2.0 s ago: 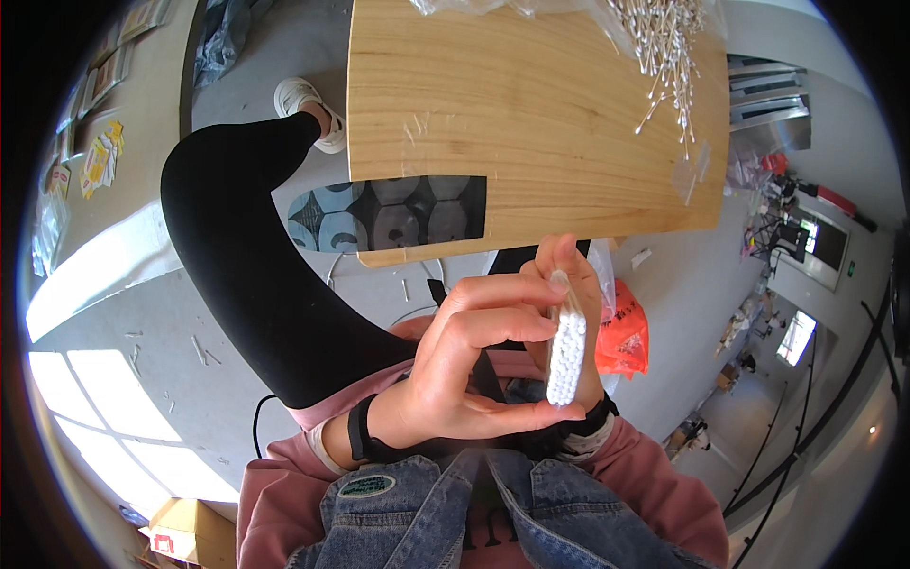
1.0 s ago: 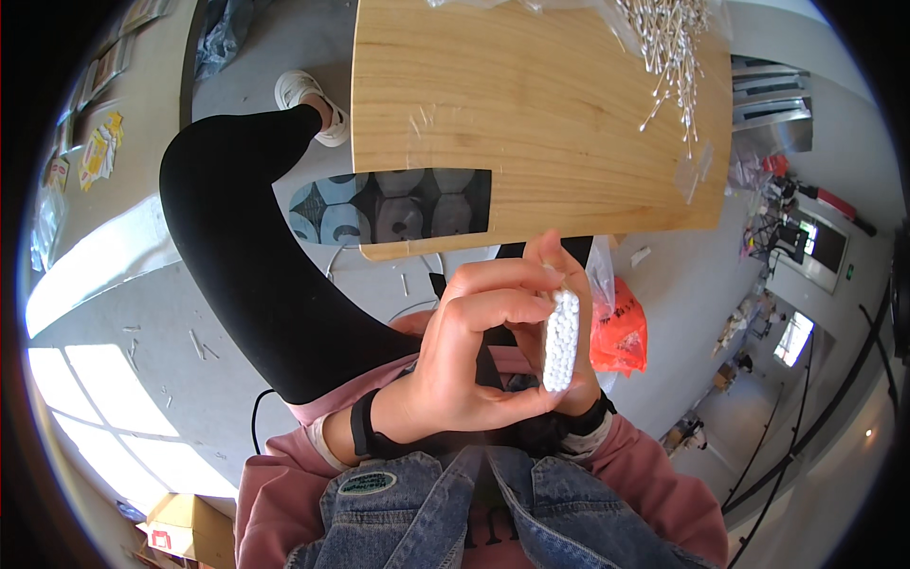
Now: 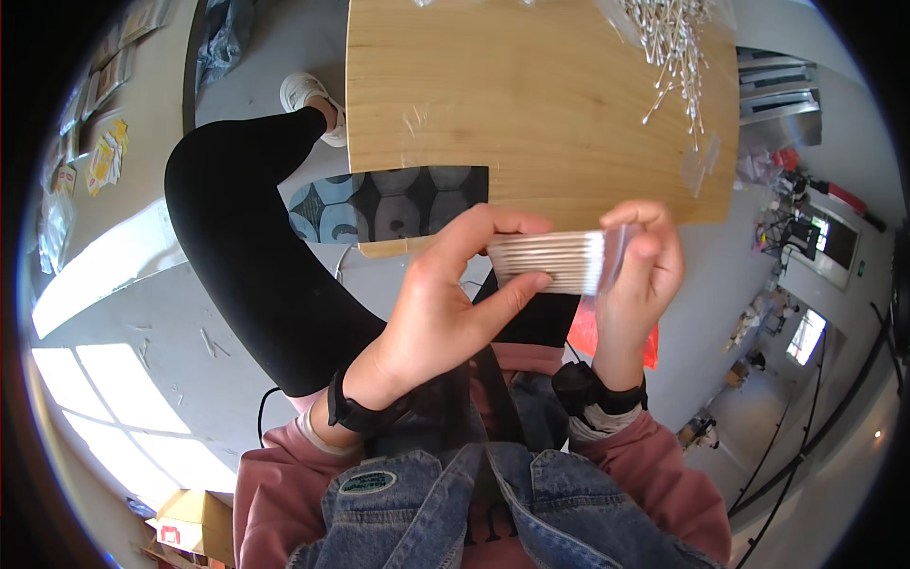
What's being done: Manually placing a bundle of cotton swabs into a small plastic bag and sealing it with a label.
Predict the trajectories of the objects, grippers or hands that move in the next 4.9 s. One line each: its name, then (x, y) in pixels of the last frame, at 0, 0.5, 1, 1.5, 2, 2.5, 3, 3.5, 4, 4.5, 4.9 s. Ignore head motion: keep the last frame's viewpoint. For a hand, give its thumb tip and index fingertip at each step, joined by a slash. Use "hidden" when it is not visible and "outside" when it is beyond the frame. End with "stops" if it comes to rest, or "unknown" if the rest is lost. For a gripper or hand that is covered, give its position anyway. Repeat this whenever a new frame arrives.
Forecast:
small clear bag of cotton swabs with yellow label: (555, 262) (548, 194) (555, 201) (546, 196) (540, 217) (600, 500) (592, 528) (567, 518) (536, 501) (549, 486) (594, 470)
left hand: (538, 288)/(535, 222) (537, 204)/(559, 177) (533, 208)/(544, 192) (522, 208)/(527, 194) (518, 216)/(523, 209) (578, 500)/(580, 490) (571, 537)/(583, 529) (529, 514)/(522, 490) (552, 421)/(546, 435) (483, 481)/(480, 446) (586, 510)/(593, 498)
right hand: (624, 226)/(615, 215) (572, 195)/(576, 183) (573, 206)/(581, 197) (566, 209)/(571, 200) (565, 222)/(561, 209) (606, 521)/(666, 448) (574, 525)/(626, 514) (550, 531)/(600, 511) (531, 559)/(570, 491) (545, 524)/(605, 441) (655, 418)/(610, 414)

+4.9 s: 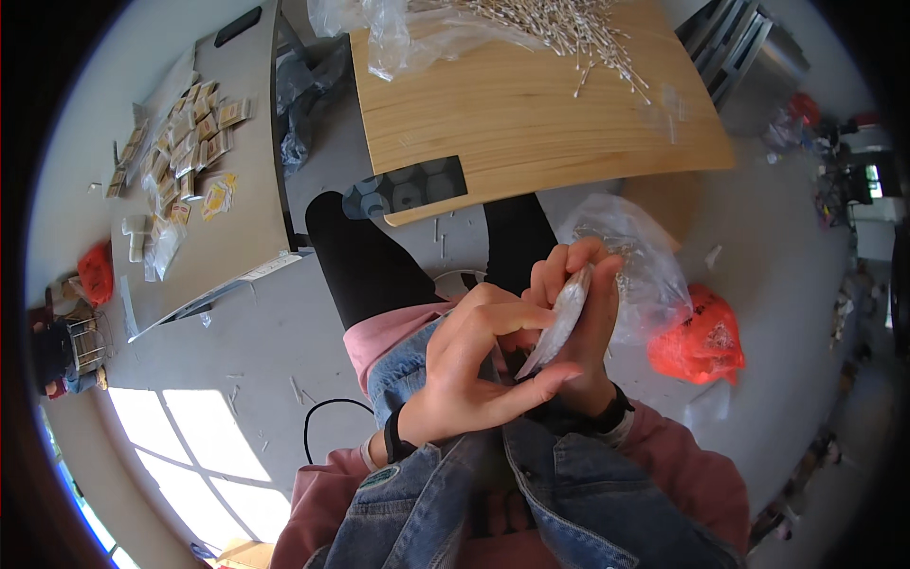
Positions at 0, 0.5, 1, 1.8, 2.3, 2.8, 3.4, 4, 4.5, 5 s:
small clear bag of cotton swabs with yellow label: (562, 316) (520, 192) (498, 170) (496, 177) (498, 173) (497, 173) (500, 176) (511, 278) (552, 342) (565, 346)
left hand: (571, 375)/(543, 316) (510, 211)/(512, 199) (500, 173)/(497, 162) (499, 179)/(496, 168) (494, 173)/(496, 164) (480, 169)/(488, 167) (489, 180)/(486, 167) (521, 298)/(509, 244) (564, 396)/(535, 307) (577, 405)/(557, 307)
right hand: (621, 259)/(571, 267) (560, 194)/(550, 165) (529, 165)/(508, 155) (525, 167)/(508, 161) (512, 165)/(504, 165) (515, 163)/(502, 160) (529, 170)/(519, 167) (553, 236)/(559, 245) (618, 281)/(588, 293) (559, 260)/(537, 297)

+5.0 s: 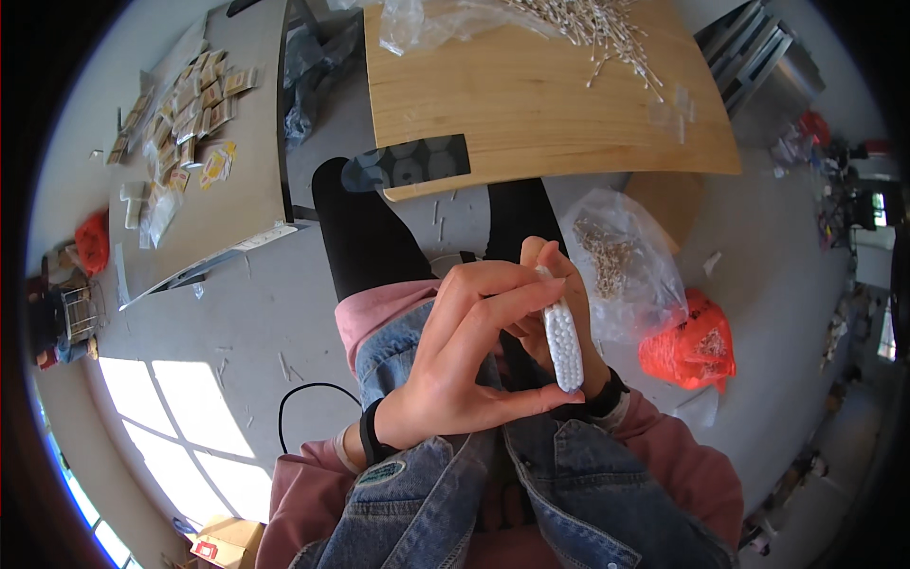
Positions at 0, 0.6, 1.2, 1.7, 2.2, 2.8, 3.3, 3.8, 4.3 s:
small clear bag of cotton swabs with yellow label: (560, 334) (554, 335) (555, 332) (546, 335) (540, 328) (535, 328) (537, 330) (532, 332) (549, 318)
left hand: (569, 397)/(556, 290) (554, 370)/(547, 289) (555, 371)/(552, 274) (560, 374)/(529, 294) (559, 387)/(510, 296) (555, 383)/(509, 288) (554, 372)/(514, 290) (553, 386)/(509, 293) (558, 373)/(526, 272)

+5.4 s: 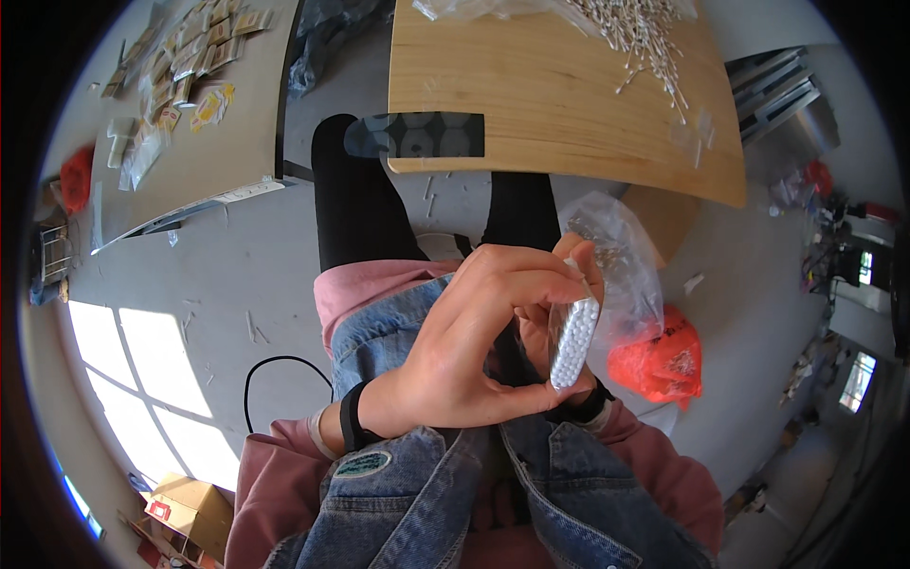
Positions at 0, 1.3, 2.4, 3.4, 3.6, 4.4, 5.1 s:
small clear bag of cotton swabs with yellow label: (574, 333) (572, 311) (544, 346) (562, 329) (540, 324) (558, 359) (555, 349)
left hand: (571, 383)/(570, 284) (560, 337)/(562, 276) (543, 379)/(531, 300) (561, 374)/(566, 288) (544, 341)/(554, 281) (557, 392)/(575, 342) (565, 388)/(575, 324)
right hand: (590, 238)/(566, 274) (500, 340)/(485, 341) (551, 255)/(523, 289) (610, 265)/(575, 291) (597, 280)/(562, 283) (543, 316)/(547, 297) (547, 311)/(544, 297)

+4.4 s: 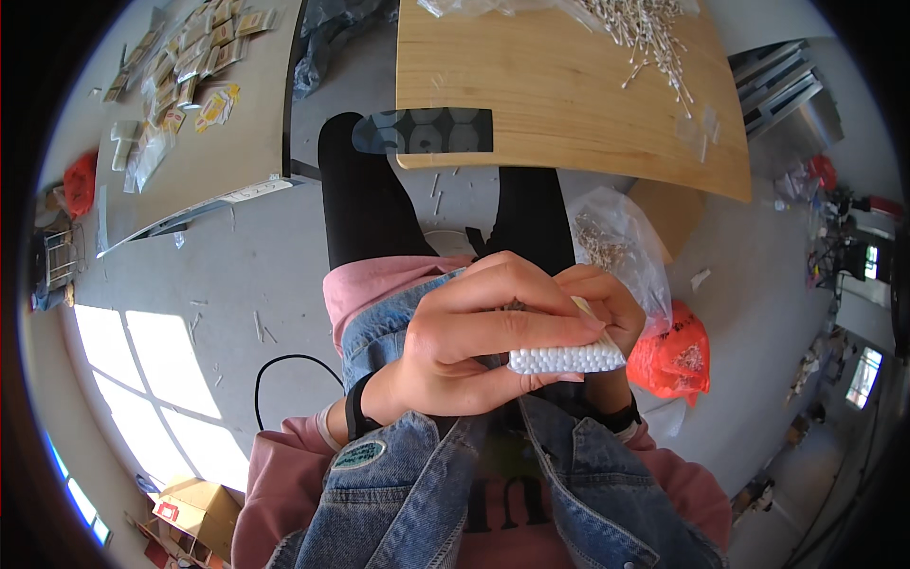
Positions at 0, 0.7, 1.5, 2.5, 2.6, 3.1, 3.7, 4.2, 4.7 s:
small clear bag of cotton swabs with yellow label: (572, 351) (568, 342) (559, 312) (567, 309) (565, 301) (559, 296) (546, 298) (560, 331) (562, 331)
left hand: (571, 384)/(590, 333) (580, 380)/(589, 316) (537, 337)/(575, 296) (534, 323)/(555, 261) (544, 331)/(556, 251) (554, 332)/(545, 243) (578, 353)/(523, 193) (585, 369)/(574, 234) (586, 366)/(582, 238)
right hand: (555, 309)/(559, 291) (559, 305)/(556, 290) (576, 283)/(589, 266) (615, 328)/(633, 338) (613, 319)/(630, 327) (590, 321)/(613, 301) (550, 321)/(576, 306) (537, 334)/(566, 307) (539, 330)/(568, 306)

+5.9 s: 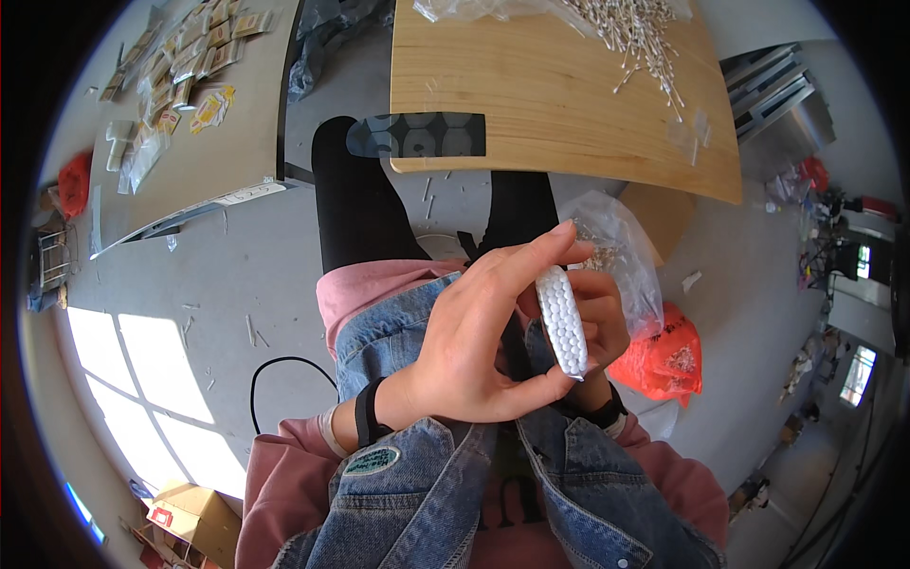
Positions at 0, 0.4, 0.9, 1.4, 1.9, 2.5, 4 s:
small clear bag of cotton swabs with yellow label: (562, 321) (538, 298) (555, 282) (561, 282) (580, 325) (593, 367) (584, 344)
left hand: (575, 367)/(555, 218) (558, 356)/(519, 195) (551, 328)/(530, 227) (529, 301)/(527, 235) (560, 352)/(552, 305) (567, 380)/(573, 357) (575, 388)/(585, 289)
right hand: (531, 317)/(562, 304) (538, 313)/(562, 303) (579, 313)/(605, 316) (584, 324)/(604, 331) (650, 313)/(639, 299) (645, 420)/(652, 363) (581, 258)/(550, 289)

